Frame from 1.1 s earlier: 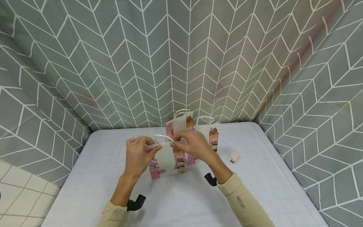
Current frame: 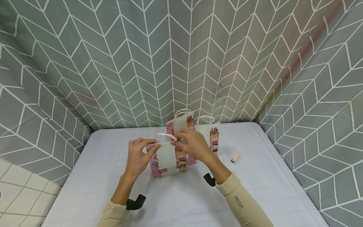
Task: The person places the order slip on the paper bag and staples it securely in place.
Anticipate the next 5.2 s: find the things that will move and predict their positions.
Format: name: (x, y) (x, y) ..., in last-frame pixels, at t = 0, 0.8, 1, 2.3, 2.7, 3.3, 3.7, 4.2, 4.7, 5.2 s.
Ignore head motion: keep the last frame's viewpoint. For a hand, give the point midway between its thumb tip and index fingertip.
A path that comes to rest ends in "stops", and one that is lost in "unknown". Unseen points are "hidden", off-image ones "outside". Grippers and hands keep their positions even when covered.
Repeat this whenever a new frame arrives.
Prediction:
small pink and white stapler: (235, 157) (235, 157) (235, 157) (235, 157) (234, 157) (230, 155) (220, 145) (202, 136) (191, 130) (173, 130)
right hand: (171, 144) (171, 144) (171, 143) (230, 149) (234, 156) (229, 155) (218, 146) (200, 137) (189, 131) (171, 131)

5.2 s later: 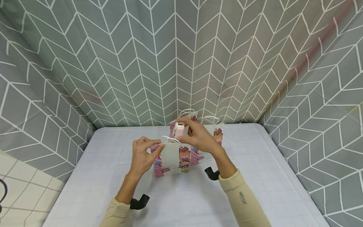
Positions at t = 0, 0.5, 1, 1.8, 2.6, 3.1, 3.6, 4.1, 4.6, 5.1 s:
small pink and white stapler: (179, 131) (169, 137) (168, 139) (170, 140) (170, 140) (171, 140) (171, 140) (171, 139) (171, 139) (186, 128)
right hand: (175, 131) (165, 138) (164, 141) (166, 142) (165, 142) (165, 142) (165, 142) (165, 142) (167, 141) (183, 129)

